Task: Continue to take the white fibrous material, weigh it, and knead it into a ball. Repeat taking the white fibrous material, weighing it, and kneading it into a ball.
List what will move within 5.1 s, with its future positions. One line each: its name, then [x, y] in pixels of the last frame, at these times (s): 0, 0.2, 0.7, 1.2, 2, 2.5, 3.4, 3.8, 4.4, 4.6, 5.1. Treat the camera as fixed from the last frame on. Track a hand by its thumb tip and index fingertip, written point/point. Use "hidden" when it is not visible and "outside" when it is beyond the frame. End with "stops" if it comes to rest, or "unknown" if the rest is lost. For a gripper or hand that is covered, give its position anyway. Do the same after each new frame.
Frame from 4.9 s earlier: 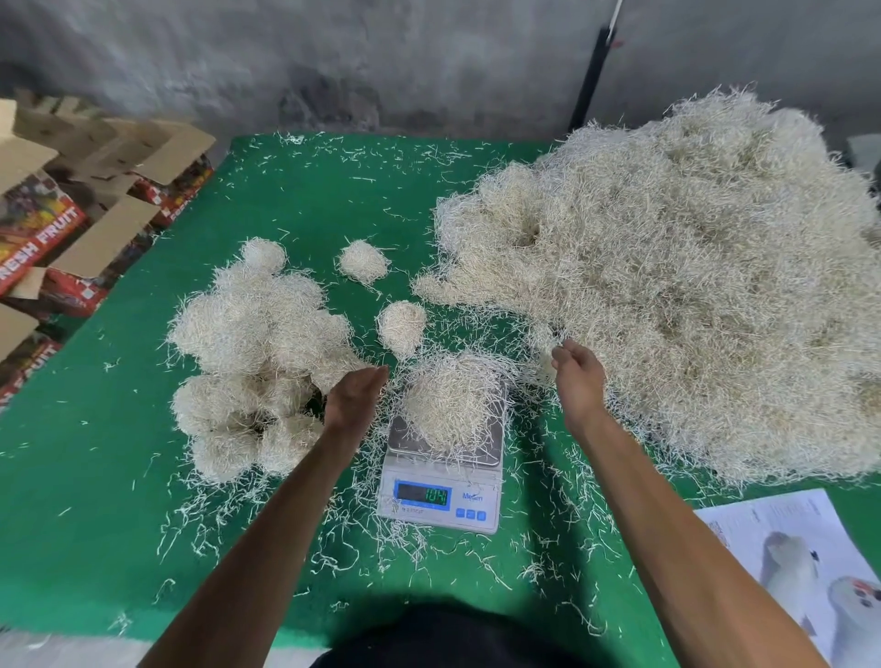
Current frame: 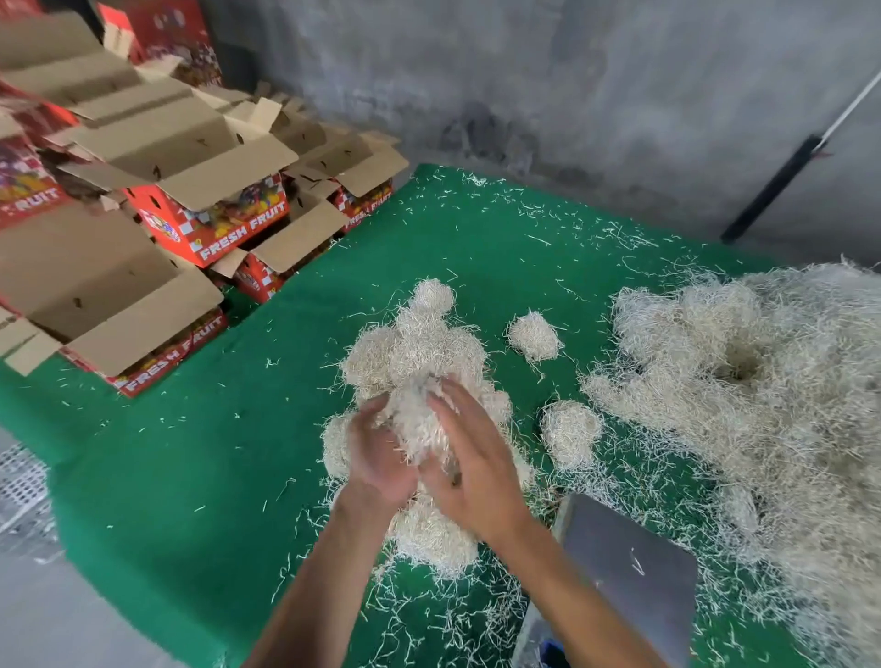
white fiber ball: [417, 417] [429, 414] [447, 347] [555, 380] stops
white fiber ball: hidden hidden hidden hidden hidden hidden [821, 439] [670, 528] [656, 549] [658, 548] [642, 574]
left hand: [402, 400]/[436, 408] [441, 420]/[462, 415] [374, 385]/[411, 390] [467, 395]/[486, 399] outside outside [796, 427]/[699, 397] [691, 501]/[623, 491] [649, 526]/[624, 484] [695, 554]/[666, 478] [653, 576]/[648, 544]
right hand: [419, 446]/[422, 398] [422, 401]/[425, 378] [439, 337]/[448, 310] [533, 380]/[524, 368] outside outside outside [741, 518]/[715, 516] [732, 582]/[716, 519] [720, 587]/[688, 513] [818, 526]/[805, 533]

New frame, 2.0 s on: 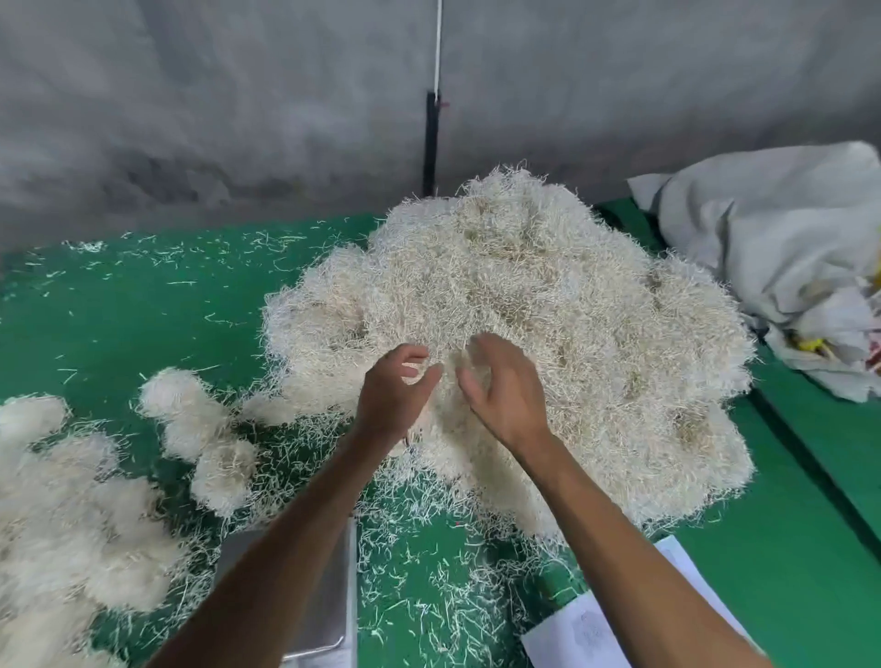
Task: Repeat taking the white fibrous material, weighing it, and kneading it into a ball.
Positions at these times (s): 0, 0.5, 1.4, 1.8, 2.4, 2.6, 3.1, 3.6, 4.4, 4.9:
white fiber ball: hidden hidden [212, 418] [238, 539] [279, 548] [293, 540] [282, 577] [284, 580] [255, 596] [275, 556]
small tuft of white fibers: hidden hidden hidden hidden hidden hidden [410, 440] [370, 476] stops
left hand: [440, 367]/[429, 352] [498, 296]/[491, 273] [199, 417]/[189, 412] [206, 517]/[208, 526] [227, 549]/[213, 517] [280, 541]/[253, 483] [283, 575]/[279, 546] [272, 577]/[258, 536] [192, 632]/[181, 592] [254, 549]/[237, 539]
right hand: [466, 360]/[477, 342] [513, 300]/[534, 277] [227, 376]/[241, 369] [271, 495]/[288, 494] [361, 523]/[333, 479] [371, 527]/[328, 484] [410, 429]/[416, 437] [379, 468]/[391, 446] [333, 570]/[366, 537] [250, 589]/[279, 538]

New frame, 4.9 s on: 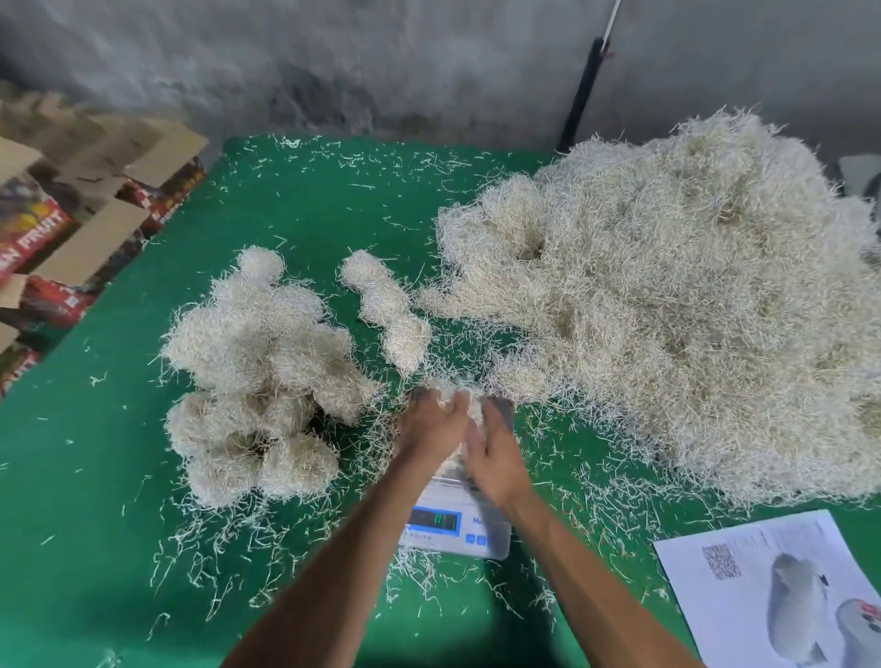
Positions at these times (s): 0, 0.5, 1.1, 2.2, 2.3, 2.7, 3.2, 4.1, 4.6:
white fiber ball: [458, 410] [423, 388] [376, 384] [299, 284] [336, 313] stops
white fiber ball: hidden hidden hidden hidden hidden hidden hidden [571, 280] [524, 296]
left hand: [467, 391]/[438, 386] [448, 425]/[431, 392] [377, 378]/[401, 378] [205, 378]/[249, 376] [233, 381]/[265, 379] [405, 337]/[413, 339] [567, 282]/[571, 280] [574, 297]/[568, 271] [503, 269]/[503, 272]
right hand: [464, 417]/[478, 391] [409, 385]/[416, 355] [322, 383]/[319, 361] [217, 310]/[263, 245] [261, 345]/[290, 286] [433, 342]/[454, 311] [572, 317]/[603, 292] [572, 285]/[579, 267] [583, 259]/[549, 287]

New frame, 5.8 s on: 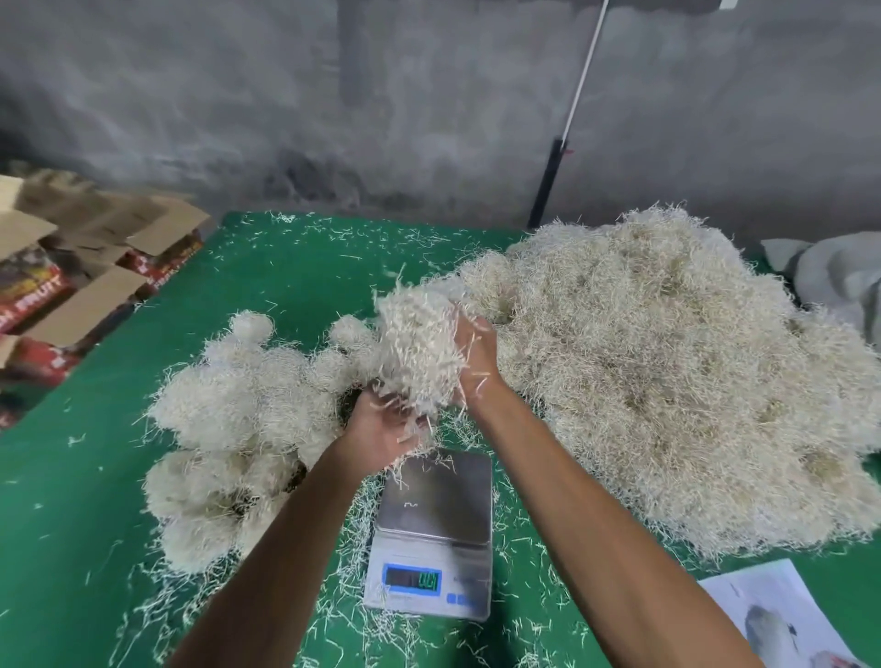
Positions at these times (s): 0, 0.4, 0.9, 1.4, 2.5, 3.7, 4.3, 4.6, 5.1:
white fiber ball: [417, 351] [433, 368] [437, 476] [428, 484] [429, 478] [425, 475] [439, 479] [425, 482] [419, 481]
small tuft of white fibers: hidden hidden hidden hidden hidden [644, 399] [566, 449] hidden hidden
left hand: [391, 391]/[413, 394] [416, 407]/[431, 423] [411, 431]/[386, 432] [392, 461]/[365, 452] [432, 472]/[398, 431] [437, 498]/[426, 473] [453, 517]/[443, 449] [418, 526]/[393, 460] [379, 538]/[350, 485]
right hand: [439, 318]/[445, 322] [454, 307]/[483, 308] [473, 433]/[473, 440] [482, 447]/[487, 438] [435, 523]/[464, 466] [660, 391]/[648, 402] [583, 449]/[569, 451] [517, 477]/[503, 480] [499, 491]/[485, 491]

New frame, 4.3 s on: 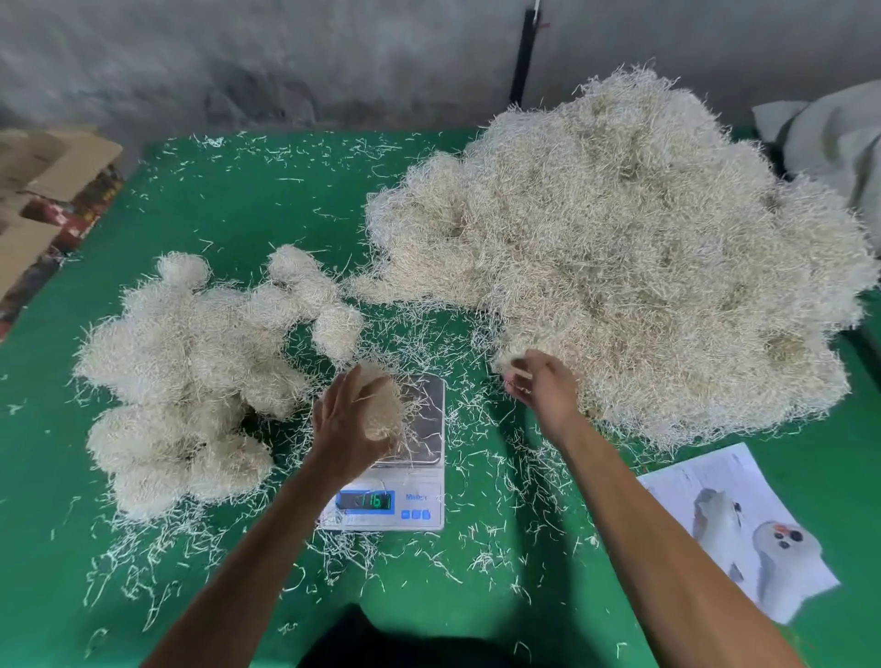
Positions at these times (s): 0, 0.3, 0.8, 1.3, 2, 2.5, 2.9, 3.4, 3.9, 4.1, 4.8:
white fiber ball: [383, 406] [366, 411] [360, 410] [360, 410] [386, 406] [394, 398] [385, 409] [380, 414] [372, 414] stops
left hand: [397, 441]/[381, 376] [360, 454]/[327, 393] [322, 469]/[289, 422] [312, 457]/[286, 419] [384, 417]/[379, 392] [390, 407]/[377, 375] [375, 434]/[366, 387] [354, 417]/[342, 389] [337, 425]/[327, 400] [332, 427]/[322, 402] [325, 413]/[303, 387]
right hand: [530, 360]/[517, 364] [461, 396]/[449, 400] [443, 411]/[430, 413] [449, 407]/[436, 408] [408, 396]/[409, 404] [437, 364]/[436, 374] [440, 415]/[450, 403] [461, 426]/[462, 390] [465, 413]/[468, 399] [467, 398]/[457, 411] [447, 388]/[441, 395]

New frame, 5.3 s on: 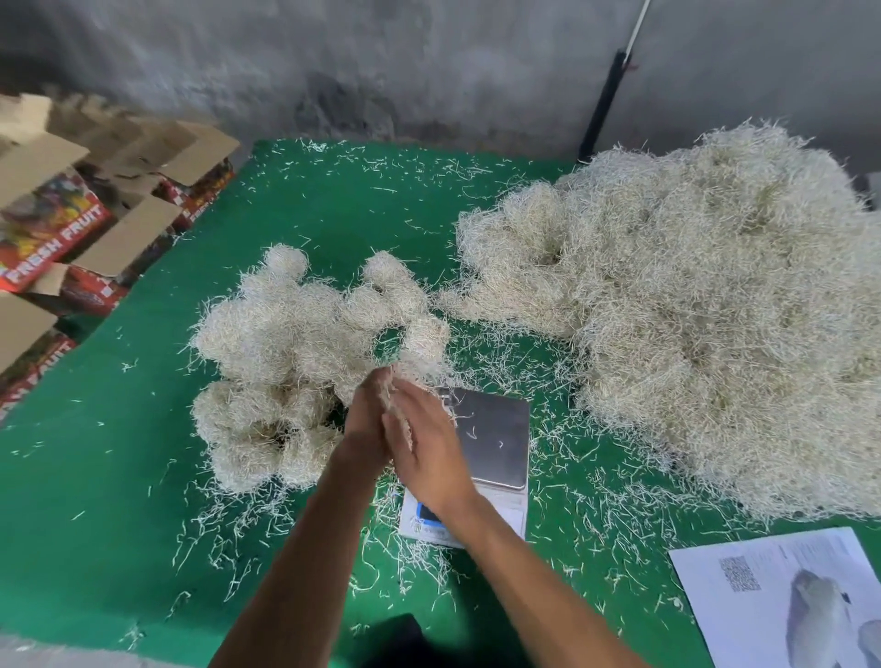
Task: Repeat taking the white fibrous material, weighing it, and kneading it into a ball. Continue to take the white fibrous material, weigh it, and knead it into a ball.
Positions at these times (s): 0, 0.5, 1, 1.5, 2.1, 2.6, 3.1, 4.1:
white fiber ball: [395, 406] [376, 393] [400, 365] [331, 399] [280, 407] [300, 419] [301, 386] [350, 283]
left hand: [385, 369]/[406, 378] [368, 395]/[389, 396] [403, 377]/[414, 368] [352, 393]/[361, 399] [307, 417]/[294, 410] [290, 385]/[330, 381] [294, 401]/[361, 399] [566, 313]/[569, 310]
right hand: [393, 410]/[387, 393] [350, 369]/[369, 364] [375, 364]/[386, 336] [334, 418]/[318, 388] [370, 354]/[361, 349] [269, 418]/[257, 388] [301, 359]/[304, 383] [596, 316]/[611, 297]

